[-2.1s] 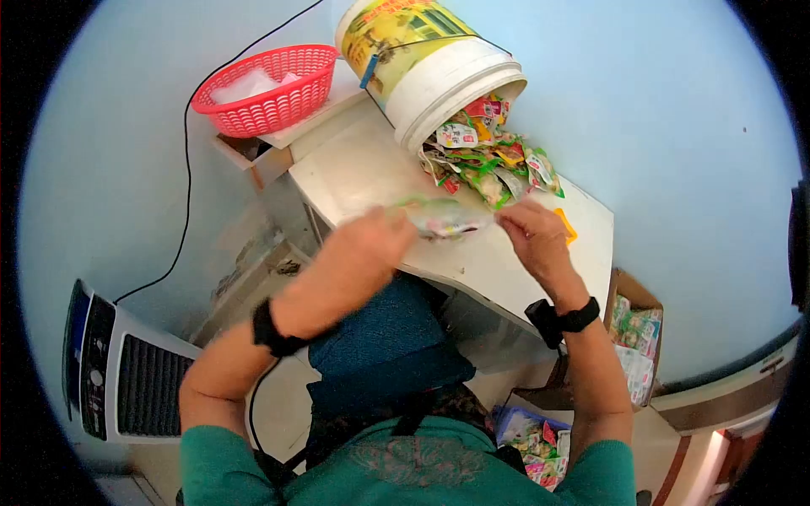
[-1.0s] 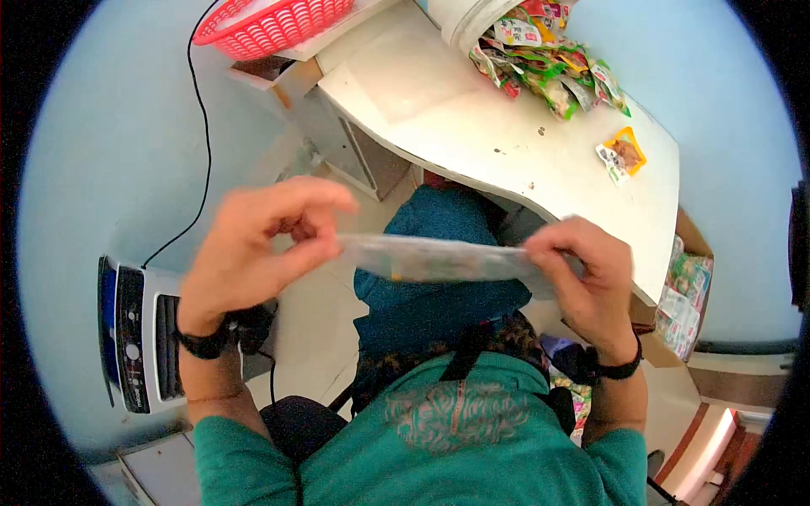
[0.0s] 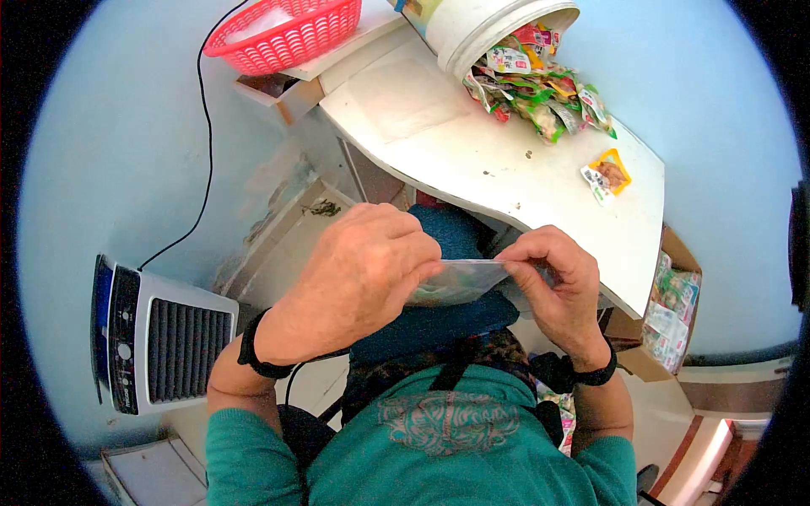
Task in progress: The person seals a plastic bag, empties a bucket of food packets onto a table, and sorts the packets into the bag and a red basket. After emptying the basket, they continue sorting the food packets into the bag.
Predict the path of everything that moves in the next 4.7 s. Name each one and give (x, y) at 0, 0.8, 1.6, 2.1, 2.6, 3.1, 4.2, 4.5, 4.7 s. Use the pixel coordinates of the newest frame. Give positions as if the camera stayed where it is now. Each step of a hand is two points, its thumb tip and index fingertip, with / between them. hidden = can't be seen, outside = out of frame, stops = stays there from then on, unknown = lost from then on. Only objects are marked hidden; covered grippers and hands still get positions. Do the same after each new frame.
clear zip bag packed with snacks: (445, 281) (445, 288) (425, 285) (445, 288) (446, 295) (428, 291) (492, 300) (671, 293) (693, 319)
left hand: (429, 273)/(425, 258) (436, 280)/(423, 273) (383, 285)/(372, 238) (411, 279)/(406, 269) (415, 286)/(405, 275) (423, 261)/(415, 266) (441, 272)/(437, 281) (545, 266)/(529, 277) (605, 272)/(591, 269)
right hand: (506, 267)/(512, 259) (469, 280)/(472, 269) (476, 277)/(479, 272) (496, 289)/(502, 277) (448, 326)/(435, 287) (464, 334)/(449, 302) (535, 303)/(529, 290) (694, 318)/(694, 301) (703, 334)/(701, 324)

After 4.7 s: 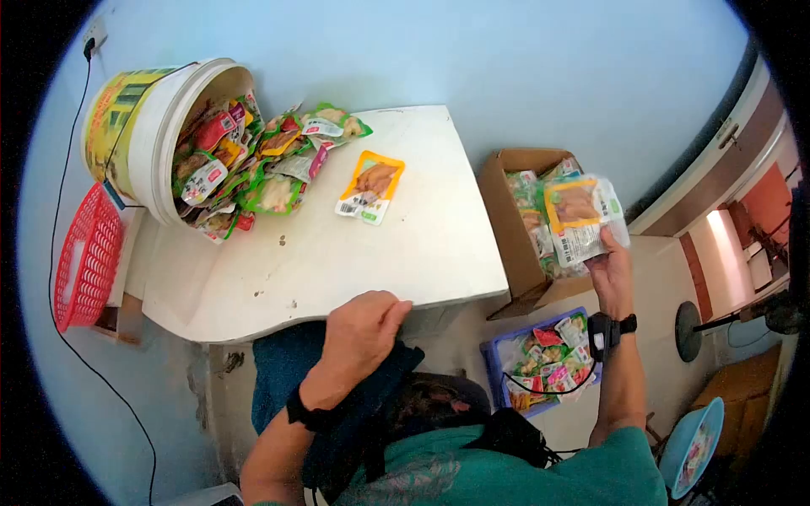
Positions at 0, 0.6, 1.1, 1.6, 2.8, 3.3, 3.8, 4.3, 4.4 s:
clear zip bag packed with snacks: (583, 219) (557, 176) (547, 174) (544, 174) (538, 181) stops
clear zip bag with red seal line: (190, 272) (190, 272) (190, 272) (190, 272) (190, 272) (190, 272) (182, 269) (212, 339) (228, 326)
left hand: (402, 304)/(390, 310) (436, 271)/(421, 280) (435, 274)/(417, 283) (433, 274)/(418, 281) (433, 264)/(415, 278) (262, 274)/(262, 280) (205, 298)/(201, 297) (235, 303)/(237, 305) (263, 305)/(264, 307)
right hand: (605, 227)/(597, 216) (565, 180)/(559, 193) (544, 177)/(552, 181) (549, 167)/(548, 182) (548, 191)/(534, 190) (364, 144)/(325, 164) (381, 123)/(348, 132) (315, 179)/(304, 209) (291, 219)/(294, 246)

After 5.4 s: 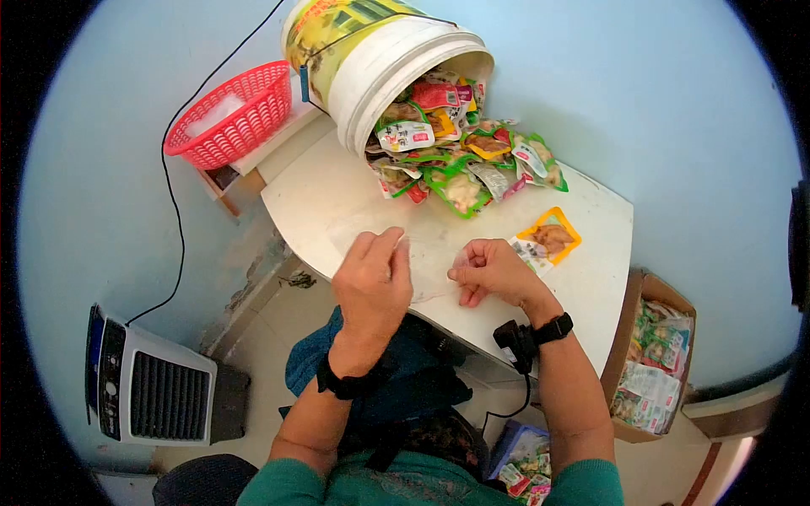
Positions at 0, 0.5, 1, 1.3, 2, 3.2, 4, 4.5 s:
clear zip bag with red seal line: (402, 259) (409, 254) (423, 255) (416, 249) (416, 237) stops
orange-edged food packet: (545, 242) (545, 242) (545, 242) (535, 246) (539, 246) (526, 247) (573, 204) (515, 248)
left hand: (404, 245)/(400, 235) (448, 260)/(441, 260) (445, 270)/(444, 265) (435, 266)/(436, 262) (451, 257)/(451, 252) stops
right hand: (451, 272)/(459, 272) (470, 240)/(486, 240) (486, 240)/(490, 242) (526, 218)/(537, 212) (549, 237)/(561, 211) (553, 223)/(546, 223) (588, 201)/(585, 197) (539, 227)/(551, 208)

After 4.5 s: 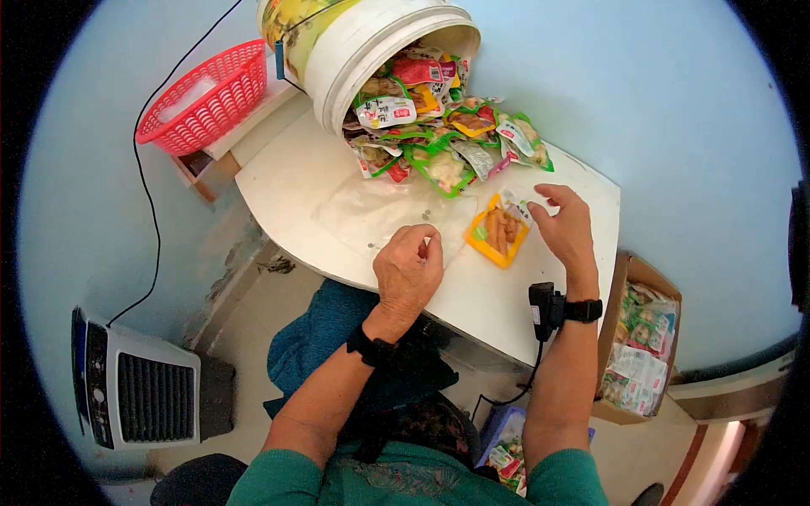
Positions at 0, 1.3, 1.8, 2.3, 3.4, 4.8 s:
orange-edged food packet: (501, 229) (460, 232) (396, 230) (360, 233) stops
pink and white food packet: (481, 159) (481, 159) (481, 159) (481, 159) (481, 161) (441, 219)
left hand: (435, 237)/(431, 234) (438, 237)/(437, 229) (445, 241)/(440, 234) (439, 238)/(438, 230) (433, 243)/(429, 238) (452, 245)/(448, 238)
right hand: (527, 207)/(538, 188) (480, 224)/(469, 211) (441, 244)/(433, 233) (431, 248)/(416, 250) (499, 178)/(494, 165) (463, 218)/(451, 207)

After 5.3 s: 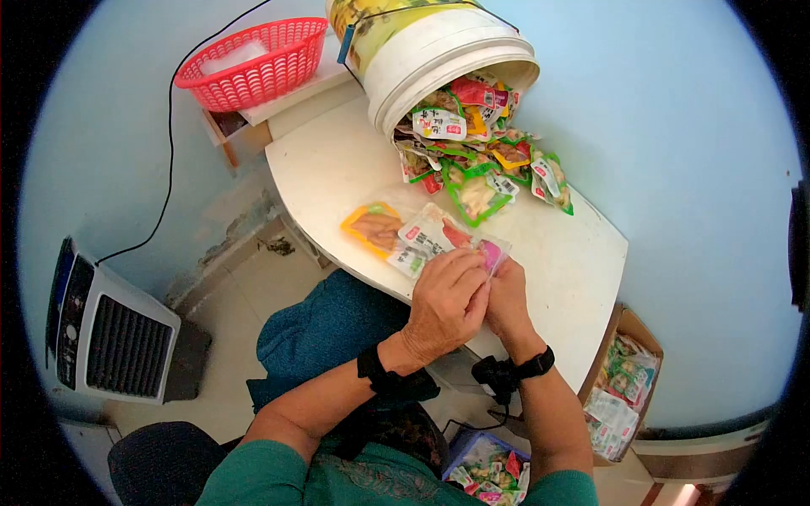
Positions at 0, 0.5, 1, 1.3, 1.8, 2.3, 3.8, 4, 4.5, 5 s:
clear zip bag with red seal line: (424, 239) (428, 240) (432, 242) (431, 240) (435, 257) (435, 257) (432, 254) (427, 252) (436, 246) (434, 242)
pink and white food packet: (452, 239) (443, 231) (440, 231) (431, 221) (448, 226) (448, 226) (439, 226) (435, 226) (439, 223) (442, 217)
green-edged food packet: (475, 195) (475, 195) (475, 195) (475, 195) (475, 195) (482, 196) (572, 236) (564, 259) (518, 272) (432, 248)
left hand: (482, 284)/(483, 275) (480, 287)/(480, 281) (479, 290)/(479, 283) (481, 288)/(481, 281) (480, 254)/(470, 244) (472, 188)/(458, 196) (469, 314)/(458, 291) (453, 305)/(448, 296) (488, 268)/(488, 252) (491, 271)/(492, 256)
right hand: (472, 261)/(464, 258) (468, 263)/(464, 253) (468, 268)/(466, 265) (463, 269)/(450, 257) (536, 256)/(532, 252) (539, 254)/(536, 244) (608, 243)/(602, 237) (602, 255)/(598, 242) (554, 265)/(550, 250) (478, 267)/(461, 250)

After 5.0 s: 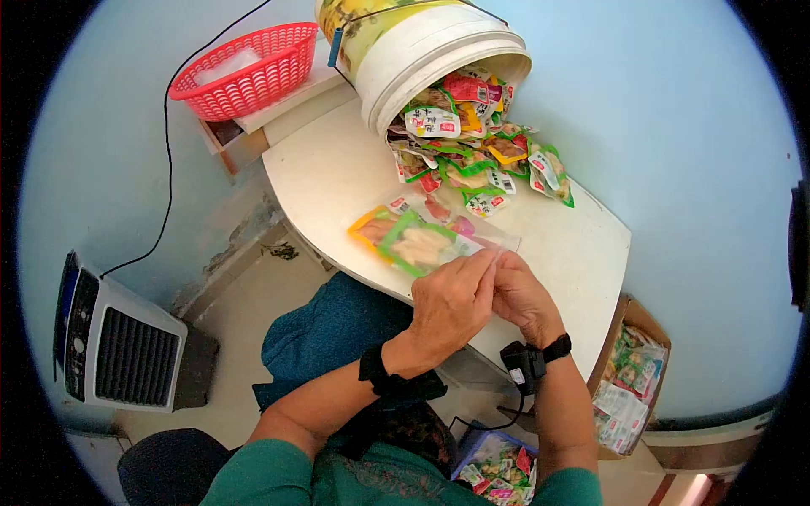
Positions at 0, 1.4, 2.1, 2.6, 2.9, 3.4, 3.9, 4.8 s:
green-edged food packet: (430, 247) (412, 235) (406, 230) (406, 231) (400, 230) stops
left hand: (490, 268)/(490, 253) (491, 277)/(497, 265) (478, 267)/(484, 256) (472, 266)/(477, 255) (470, 267)/(472, 258) stops
right hand: (476, 264)/(460, 248) (469, 261)/(459, 254) (457, 283)/(444, 286) (484, 262)/(469, 270) (508, 251)/(494, 259) (527, 231)/(512, 229) (492, 160)/(483, 153) (479, 175)/(474, 167)

